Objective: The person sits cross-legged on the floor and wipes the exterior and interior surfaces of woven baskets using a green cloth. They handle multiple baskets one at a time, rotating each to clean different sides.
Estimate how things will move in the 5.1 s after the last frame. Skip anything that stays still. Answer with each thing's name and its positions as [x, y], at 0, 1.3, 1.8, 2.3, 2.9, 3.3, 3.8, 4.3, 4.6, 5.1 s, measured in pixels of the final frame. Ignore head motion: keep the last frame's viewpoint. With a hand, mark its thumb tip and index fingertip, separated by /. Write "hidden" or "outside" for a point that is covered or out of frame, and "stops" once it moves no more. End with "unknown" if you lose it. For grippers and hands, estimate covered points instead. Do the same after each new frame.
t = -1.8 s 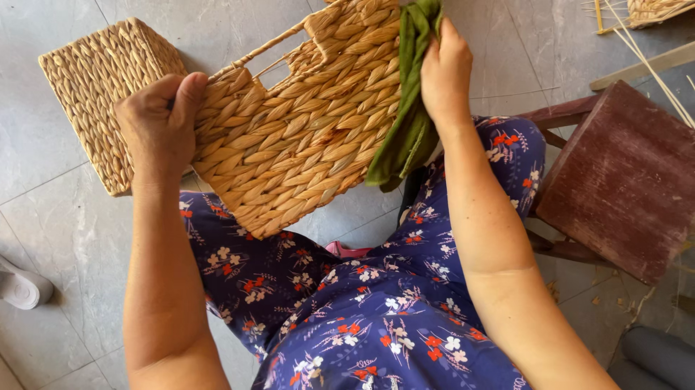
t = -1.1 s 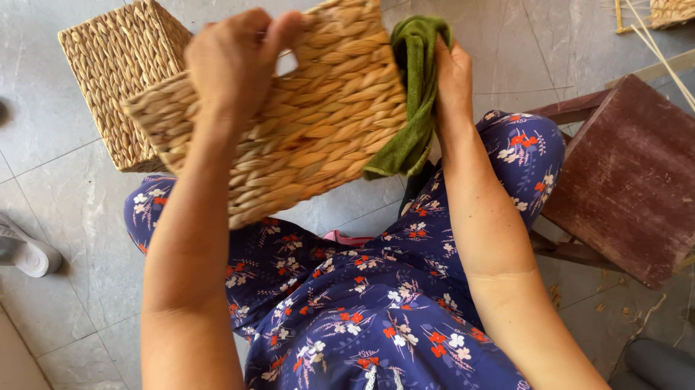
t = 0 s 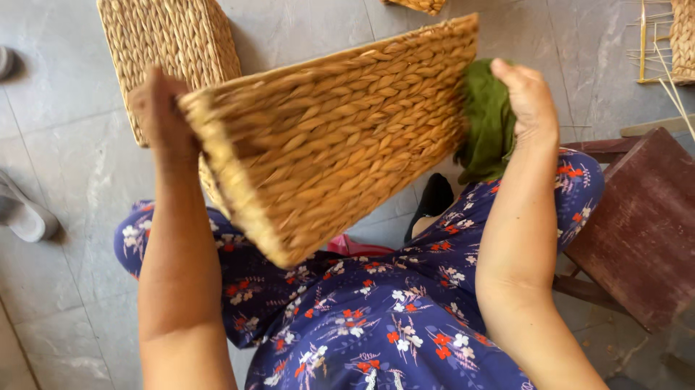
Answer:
large woven basket with handle cutouts: [331, 141] [372, 125] [371, 137] [371, 136] [369, 141] [368, 140] [362, 140] [366, 138] [363, 129] [334, 74]
green cloth: [485, 119] [478, 138] [530, 99] [395, 127] [455, 93] [433, 117] [482, 94] [488, 151] [493, 149] [505, 105]
left hand: [170, 65]/[190, 104] [267, 51]/[274, 72] [263, 75]/[262, 105] [241, 77]/[266, 100] [234, 73]/[267, 100] [229, 73]/[262, 105] [230, 72]/[261, 106] [219, 85]/[244, 100] [206, 93]/[226, 88] [1, 129]/[62, 66]
right hand: [493, 62]/[485, 70] [513, 79]/[504, 83] [594, 62]/[568, 38] [358, 124]/[349, 110] [464, 101]/[449, 78] [408, 115]/[393, 95] [500, 94]/[499, 72] [486, 79]/[482, 86] [496, 73]/[491, 79] [533, 2]/outside

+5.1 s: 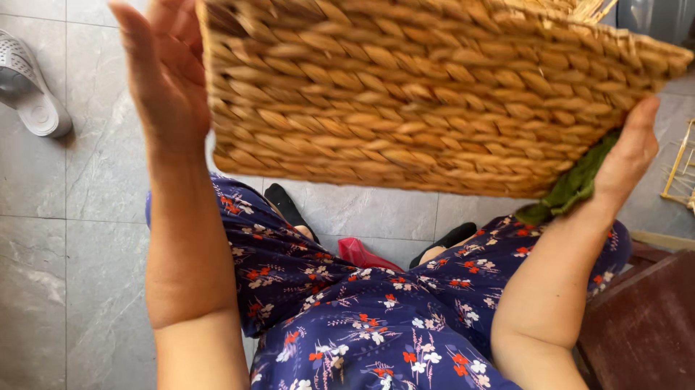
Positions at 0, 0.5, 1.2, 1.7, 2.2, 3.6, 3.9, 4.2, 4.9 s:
large woven basket with handle cutouts: [418, 92] [332, 39] [327, 62] [453, 108] [468, 142] [429, 145] stops
green cloth: [570, 184] [479, 111] [475, 144] [594, 201] [611, 223] [515, 138] [436, 128] [562, 147] [525, 131]
smaller woven basket: hidden hidden outside hidden hidden [403, 33] stops
left hand: [126, 33]/outside outside outside/[208, 9] [325, 43]/[331, 53] [308, 16]/[339, 19] [300, 13]/[308, 38] [294, 17]/[300, 39] [297, 22]/[301, 47] [290, 15]/[293, 41]
right hand: [643, 107]/[607, 88] [524, 24]/[504, 27] [516, 77]/[497, 69] [648, 122]/[627, 118] [665, 155]/[645, 155] [470, 127]/[492, 108] [382, 141]/[376, 119] [547, 159]/[537, 148] [497, 151]/[488, 142]

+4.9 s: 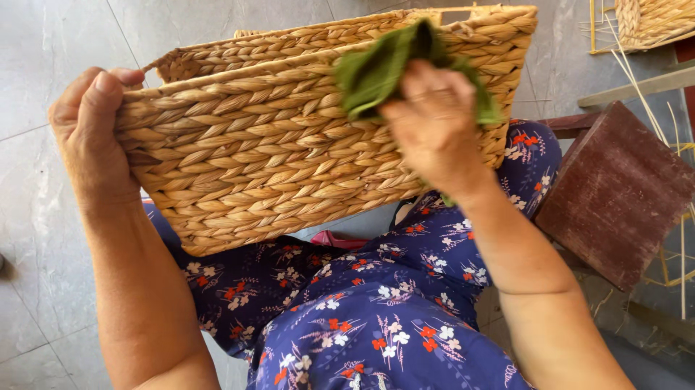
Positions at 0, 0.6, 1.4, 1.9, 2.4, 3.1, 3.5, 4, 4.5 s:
large woven basket with handle cutouts: [326, 132] [339, 125] [340, 123] [354, 119] [357, 118] [339, 135] [320, 132] [311, 138] [304, 137]
green cloth: [407, 76] [331, 113] [380, 111] [290, 144] [360, 148] [405, 163] [312, 188] [406, 158] [424, 128]
left hand: [106, 78]/[131, 99] [107, 65]/[148, 82] [133, 74]/[157, 88] [132, 79]/[154, 81] [137, 81]/[153, 93] [118, 86]/[130, 104] [98, 77]/[117, 105] [99, 96]/[119, 111] [87, 89]/[110, 121]
right hand: [393, 107]/[378, 103] [283, 153]/[263, 143] [343, 157]/[321, 146] [269, 194]/[240, 190] [313, 198]/[303, 189] [378, 207]/[372, 197] [279, 240]/[261, 233] [383, 201]/[380, 189] [376, 163]/[370, 142]

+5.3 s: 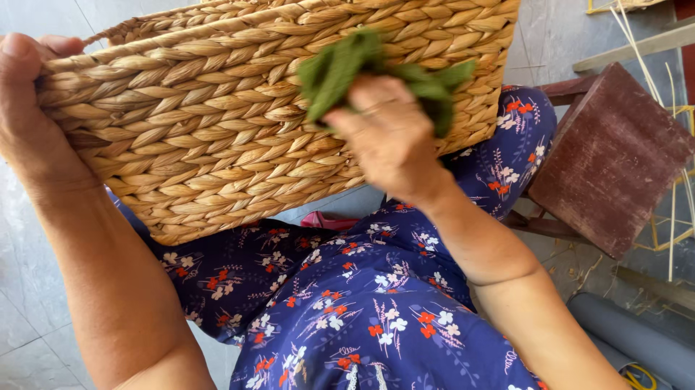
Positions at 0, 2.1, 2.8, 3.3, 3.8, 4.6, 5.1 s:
large woven basket with handle cutouts: [282, 114] hidden hidden hidden [329, 81] [312, 94] [316, 94]
green cloth: [375, 81] [339, 146] [324, 168] [304, 140] [365, 104] [396, 61] [345, 64]
right hand: [339, 115]/[321, 106] [341, 199]/[318, 196] [325, 217]/[315, 215] [286, 199]/[259, 178] [363, 141]/[338, 115] [405, 74]/[369, 29] [349, 76]/[312, 61]

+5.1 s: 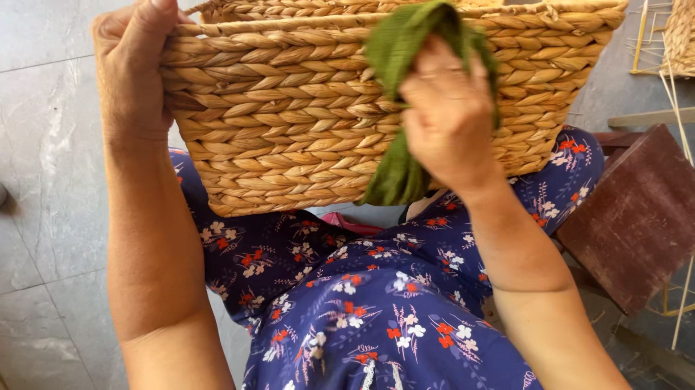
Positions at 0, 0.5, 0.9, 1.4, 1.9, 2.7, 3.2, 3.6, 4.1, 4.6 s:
large woven basket with handle cutouts: [380, 103] [374, 102] [369, 101] [363, 100] [360, 100] [350, 90] [352, 94] [354, 93] [361, 102] [363, 94]
green cloth: [418, 81] [490, 105] [486, 110] [474, 109] [446, 108] [429, 84] [528, 115] [444, 99] [531, 107] [462, 114]
right hand: [418, 93]/[389, 72] [505, 108]/[496, 84] [494, 114]/[491, 96] [479, 121]/[475, 103] [437, 127]/[437, 104] [420, 108]/[409, 82] [544, 117]/[533, 80] [415, 118]/[399, 92] [507, 133]/[496, 104] [400, 149]/[403, 113]

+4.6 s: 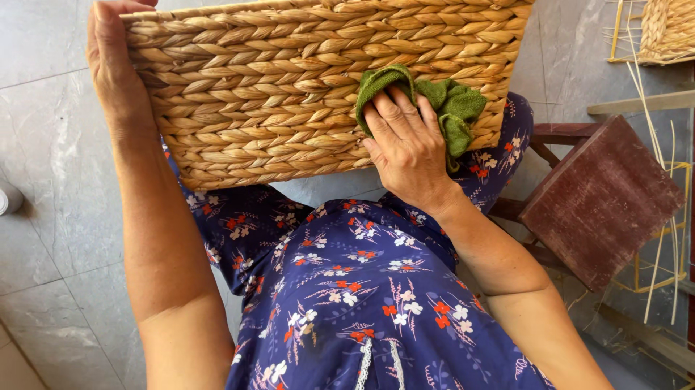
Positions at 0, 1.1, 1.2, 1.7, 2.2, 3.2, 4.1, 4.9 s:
large woven basket with handle cutouts: [331, 89] [355, 79] [354, 78] stops
green cloth: [424, 106] [341, 31] [325, 35] [275, 44] [299, 46] [265, 87] [274, 113] [316, 104]
left hand: [98, 10]/[145, 20] [130, 1]/[174, 5] [127, 1]/[172, 5] [107, 2]/[158, 1] [104, 6]/[159, 1] [105, 0]/[154, 0] [104, 11]/[153, 5] outside
right hand: [366, 141]/[367, 107] [303, 65]/[268, 44] [286, 67]/[248, 51] [243, 92]/[205, 67] [249, 87]/[217, 79] [218, 141]/[189, 132] [242, 173]/[209, 168] [267, 151]/[236, 136]

